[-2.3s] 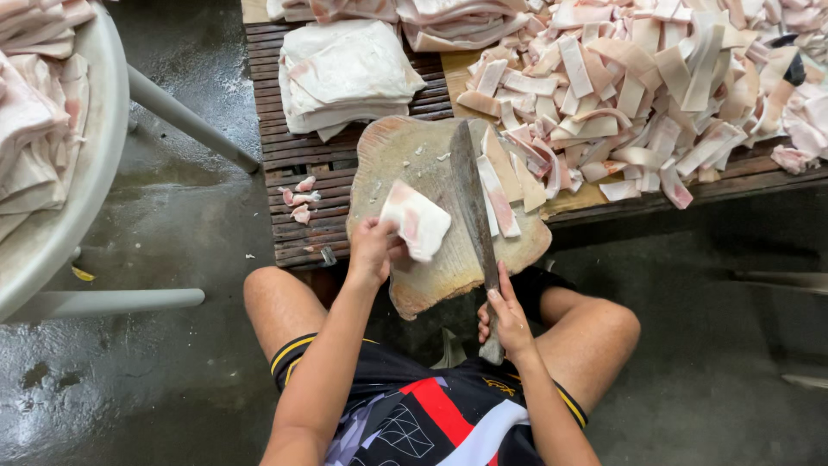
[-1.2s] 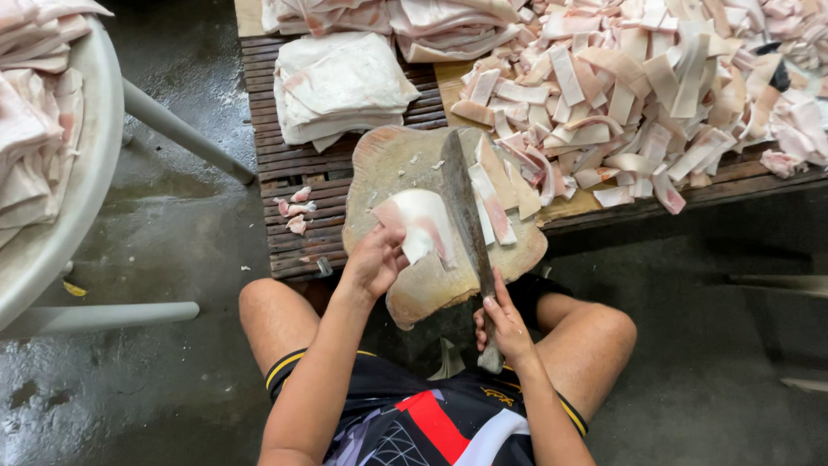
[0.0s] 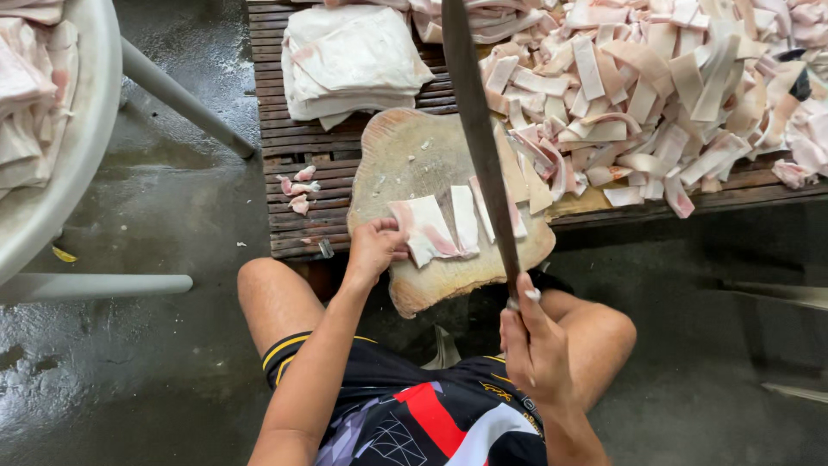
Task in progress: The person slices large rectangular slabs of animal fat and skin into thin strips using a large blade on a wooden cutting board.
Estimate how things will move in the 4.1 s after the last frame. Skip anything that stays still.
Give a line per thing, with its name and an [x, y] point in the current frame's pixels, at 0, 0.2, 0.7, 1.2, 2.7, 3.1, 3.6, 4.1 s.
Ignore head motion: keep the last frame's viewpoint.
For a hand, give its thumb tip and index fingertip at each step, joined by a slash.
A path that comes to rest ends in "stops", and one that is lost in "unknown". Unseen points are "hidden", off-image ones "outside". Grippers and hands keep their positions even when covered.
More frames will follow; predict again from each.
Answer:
large machete knife: [481, 149] [468, 182] [472, 180] [429, 223] [457, 248] [457, 254] [462, 196] [453, 229]
single pink fat strip: hidden hidden hidden [414, 230] [440, 244] [450, 257] [442, 257] [438, 249]
left hand: [406, 233]/[402, 227] [406, 233]/[401, 226] [409, 232]/[402, 225] [382, 224]/[376, 211] [435, 224]/[435, 216] [434, 264]/[450, 252] [430, 263]/[433, 252] [426, 254]/[427, 244]
right hand: [510, 320]/[525, 280] [479, 318]/[479, 311] [493, 325]/[502, 283] [460, 319]/[462, 286] [492, 352]/[492, 313] [500, 354]/[498, 314] [489, 318]/[495, 282] [473, 329]/[483, 294]

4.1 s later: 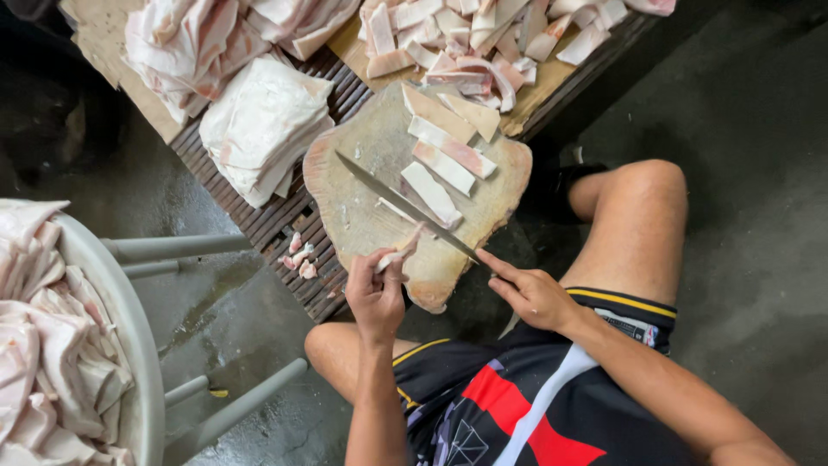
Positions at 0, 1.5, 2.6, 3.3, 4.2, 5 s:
large machete knife: [414, 214] [495, 135] [457, 139] [530, 82] [522, 95] [448, 105]
bunch of pink and tan fat strips: [444, 153] [437, 195] [360, 189] outside hidden hidden
left hand: [398, 260]/[392, 251] [425, 229]/[441, 167] [374, 187]/[359, 174] outside outside [302, 133]/[269, 116]
right hand: [494, 288]/[481, 251] [526, 223]/[532, 181] [496, 217]/[493, 184] [517, 151]/[526, 127] [540, 152]/[553, 132] [498, 179]/[491, 142]

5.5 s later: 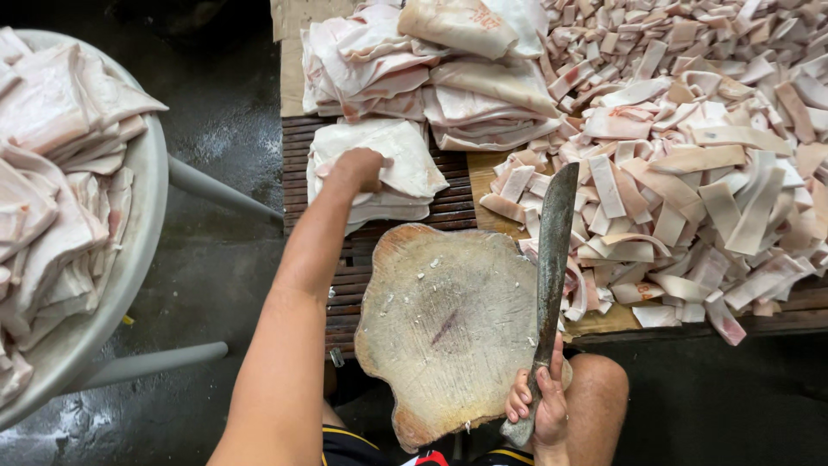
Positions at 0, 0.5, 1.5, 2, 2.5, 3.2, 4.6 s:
large machete knife: [550, 287] [556, 282] [524, 336] [464, 330] [655, 407] [601, 340] [499, 311]
white fat slab: [380, 158] [442, 172] [438, 326] [409, 347] [411, 342] [424, 344] [398, 324]
left hand: [375, 187]/[389, 172] [402, 186]/[423, 161] [425, 352]/[422, 327] [369, 339]/[365, 319] [370, 332]/[372, 313] [395, 334]/[395, 312] [372, 322]/[365, 305]
right hand: [545, 372]/[559, 336] [549, 376]/[565, 337] [536, 425]/[545, 387] outside/[498, 436] outside outside [515, 427]/[527, 389]

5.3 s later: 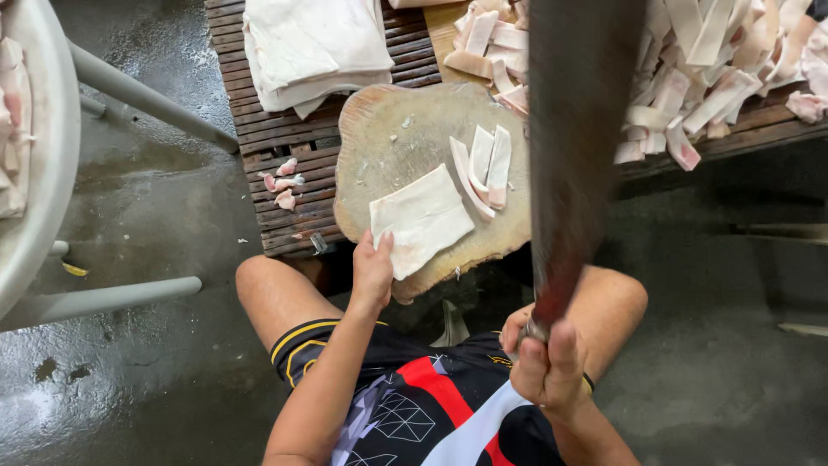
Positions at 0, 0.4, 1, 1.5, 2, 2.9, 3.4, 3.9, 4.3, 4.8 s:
large machete knife: [572, 168] [455, 184] [448, 203] [476, 192] [443, 201] [473, 153] [437, 198] [591, 201] [549, 200] [543, 181]
bunch of white fat strips: [483, 168] [483, 168] [483, 168] [483, 168] [483, 168] [483, 168] [483, 168] [587, 161] [574, 157] [593, 137]
left hand: [389, 234]/[392, 222] [390, 234]/[394, 221] [397, 233]/[398, 226] [395, 221]/[396, 223] [401, 230]/[399, 230] [405, 236]/[407, 247] [400, 215]/[393, 210] [527, 186]/[492, 133] [470, 180]/[454, 142] [461, 178]/[456, 151]
right hand: [531, 349]/[566, 340] [484, 276]/[487, 245] [474, 294]/[477, 263] [493, 281]/[499, 244] [468, 296]/[469, 263] [502, 308]/[512, 268] [470, 302]/[474, 268] [569, 272]/[587, 248] [541, 267]/[557, 238] [548, 256]/[554, 226]

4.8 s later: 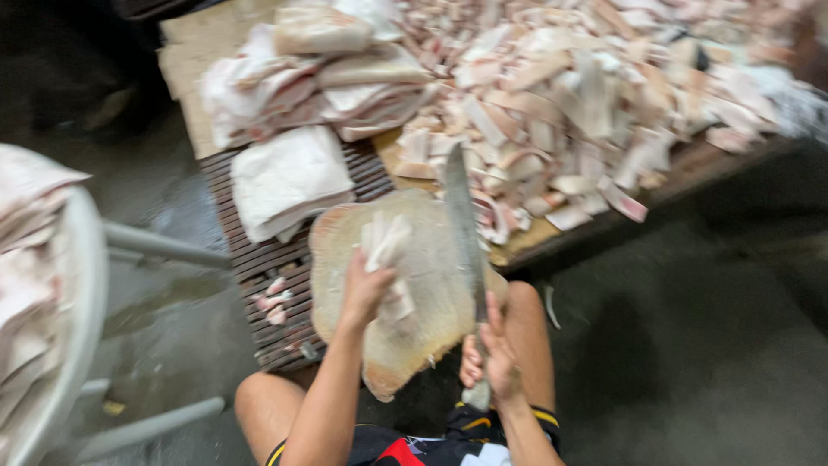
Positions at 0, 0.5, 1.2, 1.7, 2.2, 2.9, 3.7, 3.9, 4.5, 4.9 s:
large machete knife: [468, 259] [529, 185] [445, 289] [430, 283] [420, 288] [374, 259] [406, 291] [433, 233] [392, 229] [372, 306]
large white fat slab: [290, 175] [290, 175] [294, 185] [307, 213] [364, 313] [355, 305] [346, 308] [341, 302] [350, 304] [350, 310]
left hand: [395, 271]/[389, 247] [433, 170]/[420, 153] [268, 199]/[254, 195] [296, 240]/[295, 221] [324, 311]/[330, 301] [310, 302]/[312, 284] [305, 304]/[306, 287] [304, 307]/[304, 288] [315, 303]/[309, 281] [314, 296]/[311, 275]
right hand: [486, 329]/[491, 297] [498, 276]/[537, 240] [451, 365]/[473, 326] [455, 330]/[456, 306] [440, 354]/[450, 321] [417, 377]/[415, 337] [422, 361]/[426, 326] [449, 388]/[457, 349] [432, 387]/[437, 341] [406, 393]/[399, 360]

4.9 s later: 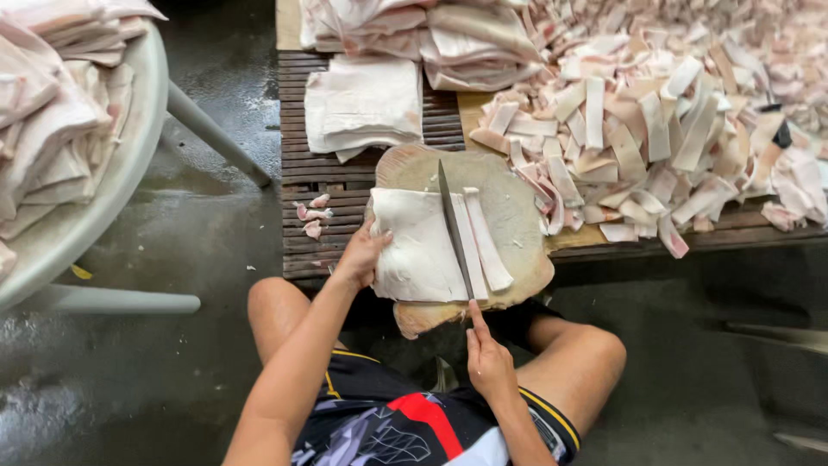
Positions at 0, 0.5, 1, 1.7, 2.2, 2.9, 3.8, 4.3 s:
large machete knife: [458, 243] [459, 235] [462, 231] [494, 221] [486, 196] [517, 187] [649, 197] [472, 203]
large white fat slab: [417, 245] [407, 275] [404, 236] [428, 252] [426, 254] [429, 244] [425, 250] [419, 249]
left hand: [388, 221]/[387, 200] [392, 263]/[393, 240] [375, 226]/[371, 211] [395, 239]/[384, 213] [395, 250]/[387, 230] [401, 236]/[389, 209] [396, 234]/[397, 219] [399, 230]/[400, 222]
right hand: [470, 331]/[473, 299] [474, 304]/[480, 274] [474, 327]/[481, 296] [508, 313]/[513, 282] [496, 313]/[503, 275] [519, 296]/[529, 254] [536, 349]/[557, 319] [486, 293]/[493, 263]

